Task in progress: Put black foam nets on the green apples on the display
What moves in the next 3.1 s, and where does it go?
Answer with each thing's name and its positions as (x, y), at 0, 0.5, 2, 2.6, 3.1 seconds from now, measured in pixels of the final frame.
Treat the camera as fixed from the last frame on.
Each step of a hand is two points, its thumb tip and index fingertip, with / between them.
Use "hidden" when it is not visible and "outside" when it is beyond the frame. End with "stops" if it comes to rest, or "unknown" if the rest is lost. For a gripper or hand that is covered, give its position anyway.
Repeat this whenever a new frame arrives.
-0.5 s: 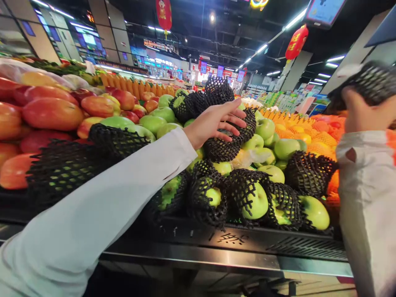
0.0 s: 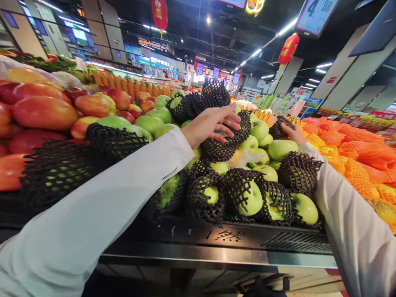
black foam net: hidden hidden (243, 108) (246, 124) (245, 104)
left hand: (242, 93)/(240, 123) (241, 103)/(238, 124) (234, 93)/(232, 96) (246, 122)/(240, 119) (223, 85)/(225, 92)

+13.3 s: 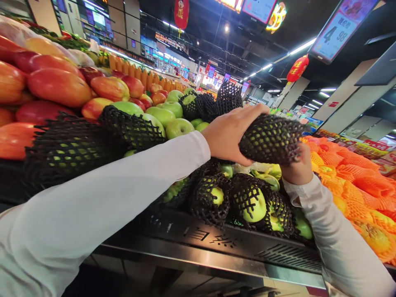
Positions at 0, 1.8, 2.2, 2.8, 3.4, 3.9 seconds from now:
black foam net: (272, 139) hidden (284, 159) hidden hidden hidden
green apple: (270, 140) hidden (284, 161) hidden hidden hidden
black foam net: (230, 97) (230, 97) (230, 97) (233, 100) (262, 117) (252, 115)
left hand: (249, 156)/(275, 118) (239, 133)/(241, 121) (216, 114)/(214, 104) (225, 124)/(227, 121) (249, 112)/(241, 124) (228, 114)/(238, 115)

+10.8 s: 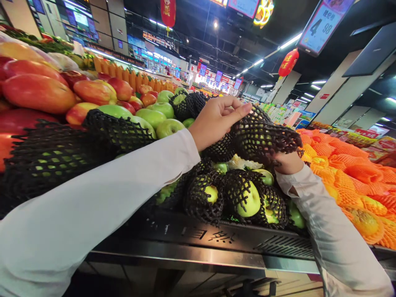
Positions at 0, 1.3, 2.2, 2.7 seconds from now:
black foam net: (265, 136) (266, 143) (263, 124) (275, 125)
green apple: (255, 136) (259, 145) (259, 125) (279, 125)
left hand: (252, 108)/(241, 122) (246, 160)/(273, 127) (253, 146)/(262, 105) (252, 146)/(271, 111)
right hand: (256, 154)/(253, 136) (267, 138)/(262, 135) (253, 150)/(254, 137) (263, 138)/(281, 117)

